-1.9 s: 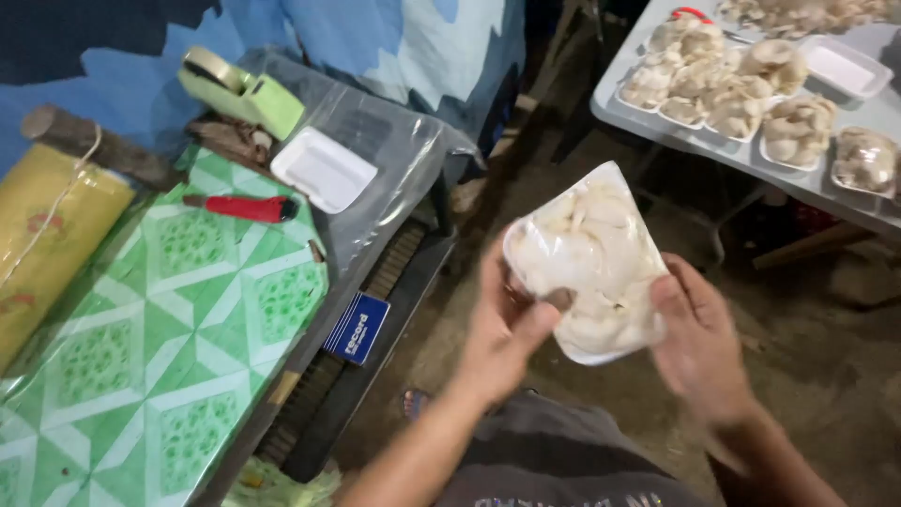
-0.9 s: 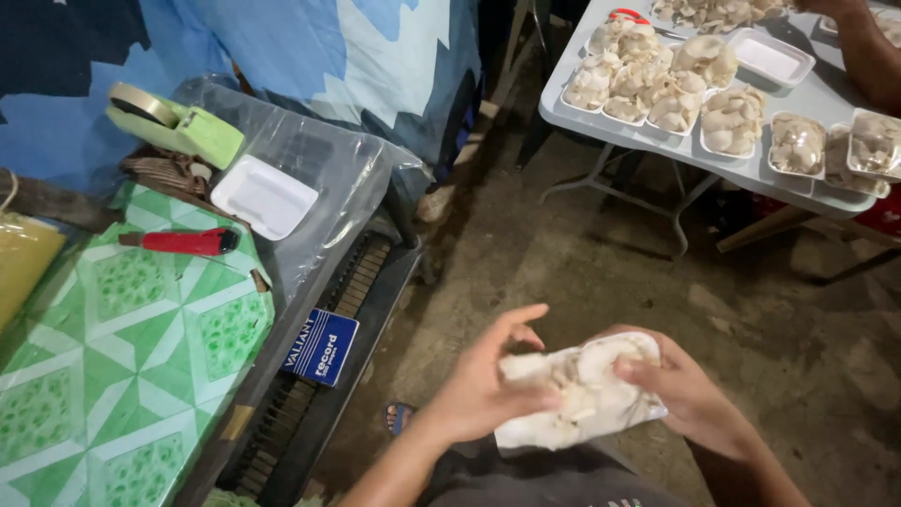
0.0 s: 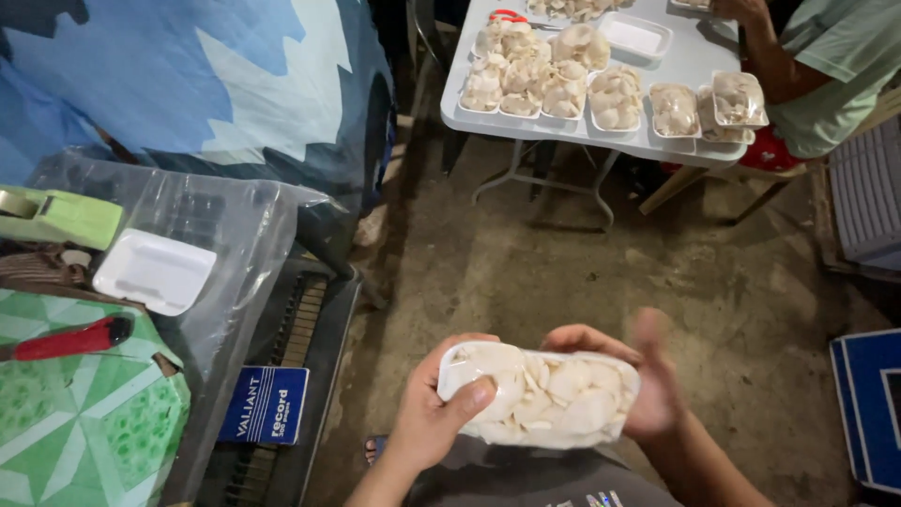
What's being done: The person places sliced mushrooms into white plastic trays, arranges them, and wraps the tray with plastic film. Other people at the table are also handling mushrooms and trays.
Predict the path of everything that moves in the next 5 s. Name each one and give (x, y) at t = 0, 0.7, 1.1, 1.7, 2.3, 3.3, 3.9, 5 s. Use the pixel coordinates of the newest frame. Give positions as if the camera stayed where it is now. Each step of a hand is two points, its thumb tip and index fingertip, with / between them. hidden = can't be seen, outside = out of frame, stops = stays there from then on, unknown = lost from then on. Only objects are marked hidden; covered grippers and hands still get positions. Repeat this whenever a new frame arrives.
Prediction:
film-wrapped tray of mushrooms: (539, 396) (540, 424) (545, 419) (527, 344) (503, 318) (500, 392) (545, 370) (570, 347)
left hand: (491, 383)/(493, 347) (494, 410)/(498, 376) (504, 409)/(506, 370) (480, 355)/(472, 317) (477, 358)/(485, 289) (446, 304)/(418, 182) (524, 342)/(513, 210) (562, 379)/(534, 252)
right hand: (649, 319)/(554, 342) (552, 376)/(553, 385) (606, 331)/(521, 365) (632, 335)/(574, 292) (616, 324)/(618, 257) (515, 413)/(512, 305) (556, 357)/(529, 277) (576, 354)/(574, 262)

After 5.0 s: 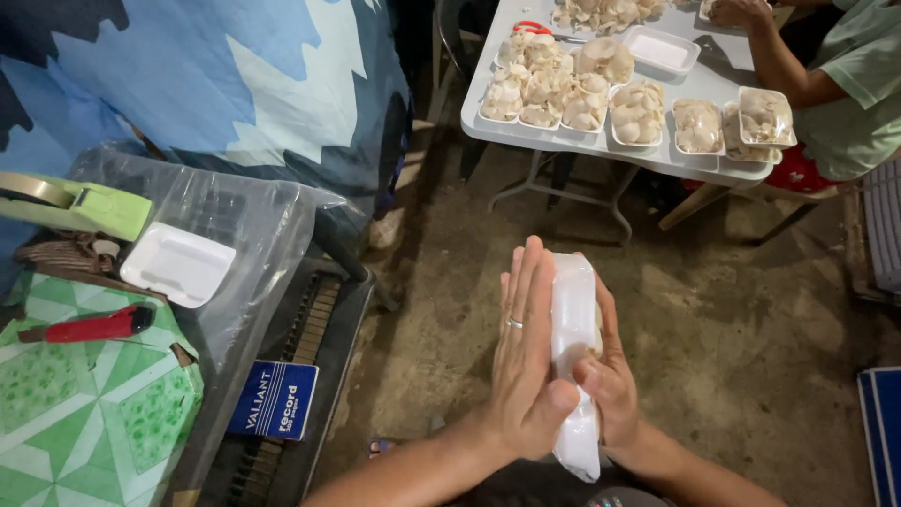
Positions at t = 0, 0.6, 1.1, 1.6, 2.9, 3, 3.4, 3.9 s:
film-wrapped tray of mushrooms: (574, 359) (546, 342) (537, 344) (529, 350) (407, 300) (451, 291) (716, 307) (799, 257)
left hand: (562, 391)/(541, 262) (503, 306)/(517, 255) (518, 303)/(527, 252) (510, 312)/(528, 256) (364, 293)/(390, 212) (413, 285)/(433, 205) (654, 306)/(671, 236) (794, 291)/(734, 207)
right hand: (580, 367)/(583, 273) (565, 325)/(582, 242) (541, 312)/(546, 247) (530, 332)/(546, 258) (425, 345)/(437, 249) (466, 341)/(482, 239) (758, 346)/(765, 252) (868, 286)/(831, 210)

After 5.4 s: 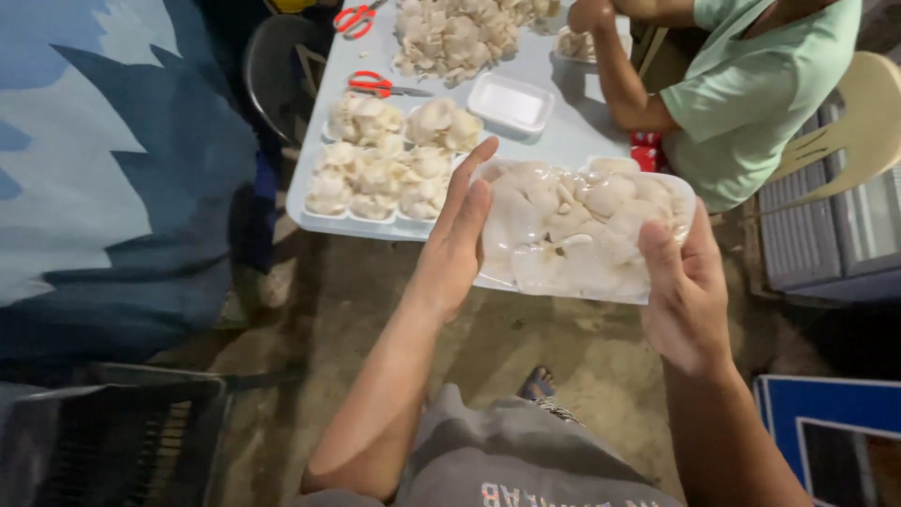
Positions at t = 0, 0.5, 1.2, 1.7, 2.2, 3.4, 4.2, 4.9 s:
film-wrapped tray of mushrooms: (580, 231) (656, 195) (492, 48) (425, 25) (453, 166) (463, 292) (618, 139) (579, 110)
left hand: (476, 180)/(495, 144) (568, 144)/(589, 131) outside outside (344, 112)/(380, 101) (347, 252)/(389, 230) (545, 57)/(575, 60) (586, 22)/(596, 40)
right hand: (658, 223)/(644, 184) (793, 135)/(698, 127) outside outside (534, 106)/(496, 115) (559, 248)/(505, 240) (722, 100)/(657, 112) (637, 130)/(628, 121)

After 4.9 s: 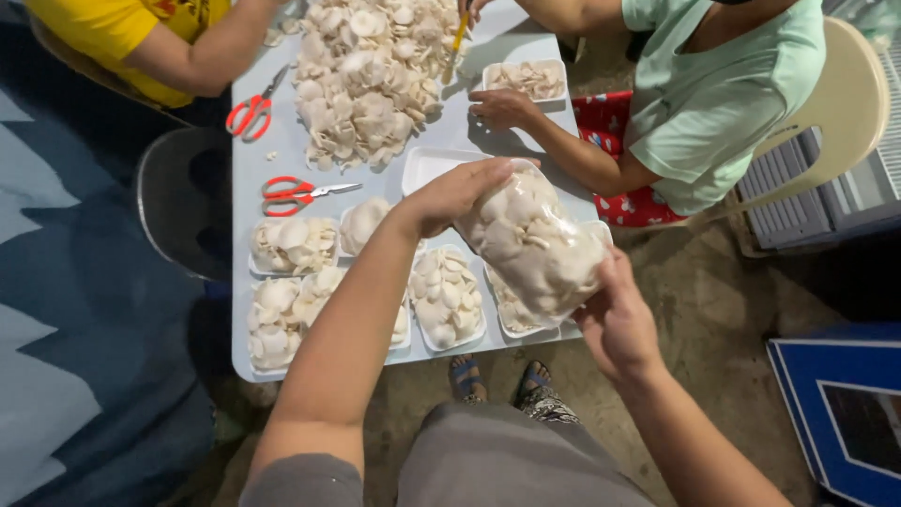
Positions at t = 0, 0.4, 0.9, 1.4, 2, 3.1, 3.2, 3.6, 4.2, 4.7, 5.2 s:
film-wrapped tray of mushrooms: (535, 242) (533, 265) (531, 280) stops
small oyster mushroom piece: hidden hidden hidden hidden hidden hidden hidden (436, 306) (459, 318) (461, 324) (477, 318)
left hand: (517, 159)/(534, 161) (532, 204)/(527, 211) (531, 231)/(526, 240) (527, 230)/(522, 240) (573, 298)/(543, 248) (469, 379)/(452, 343) (455, 361)/(441, 334) (459, 302)/(442, 304) (464, 330)/(448, 319) (454, 324)/(439, 306) (431, 326)/(427, 319)
right hand: (609, 264)/(594, 243) (571, 290)/(572, 277) (557, 311)/(567, 294) (558, 322)/(575, 304) (574, 326)/(589, 306) (511, 358)/(508, 341) (492, 351)/(489, 337) (470, 345)/(465, 330) (466, 317)/(468, 315) (465, 317)/(468, 316) (483, 315)/(485, 313)

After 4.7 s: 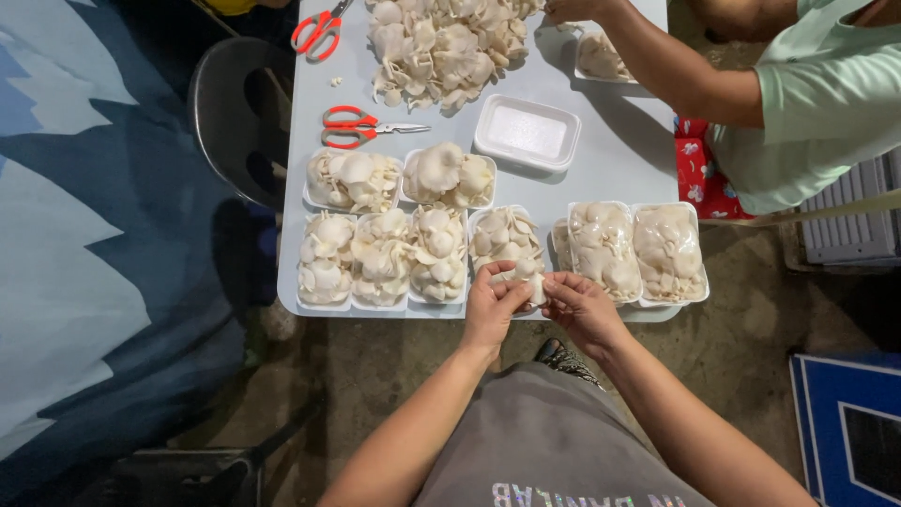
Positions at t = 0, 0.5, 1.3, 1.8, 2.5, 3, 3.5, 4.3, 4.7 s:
small oyster mushroom piece: (535, 289) (549, 285) (517, 272) hidden hidden hidden hidden hidden hidden
left hand: (530, 287)/(513, 267) (495, 286)/(492, 279) (501, 252)/(496, 241) (487, 234)/(486, 226) (500, 199)/(503, 191) (473, 210)/(474, 213) (480, 224)/(470, 225) (512, 261)/(503, 223) (515, 256)/(508, 223)
right hand: (541, 282)/(542, 282) (558, 283)/(557, 281) (516, 269)/(519, 267) (544, 281)/(541, 272) (533, 257)/(552, 212) (518, 232)/(518, 221) (521, 268)/(513, 258) (513, 241)/(513, 220) (516, 246)/(515, 221)

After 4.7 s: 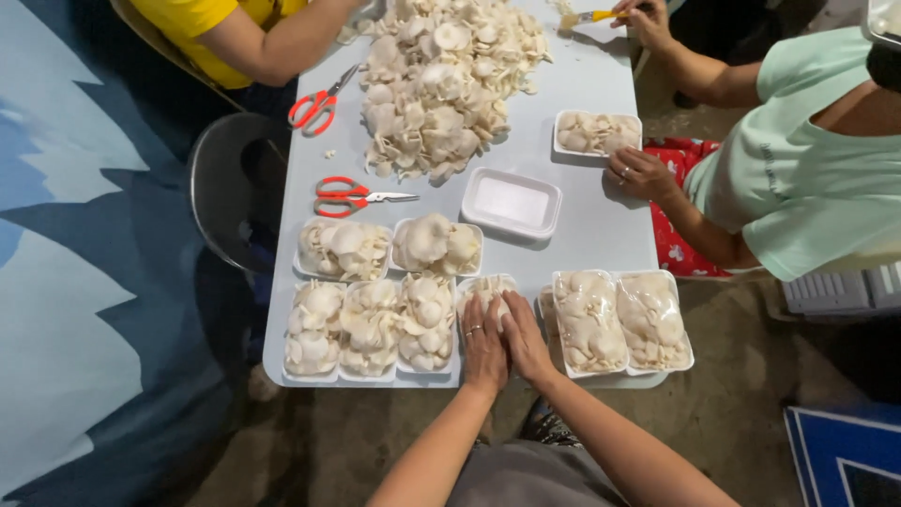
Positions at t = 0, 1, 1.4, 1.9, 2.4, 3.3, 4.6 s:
left hand: (504, 325)/(496, 294) (510, 332)/(504, 296) (452, 261)/(434, 206) (469, 411)/(465, 421) (495, 312)/(477, 287) (492, 302)/(470, 285) (495, 375)/(494, 353)
right hand: (505, 316)/(503, 290) (508, 319)/(513, 295) (555, 271)/(569, 216) (585, 403)/(591, 404) (521, 328)/(535, 293) (518, 330)/(531, 296) (536, 371)/(537, 338)

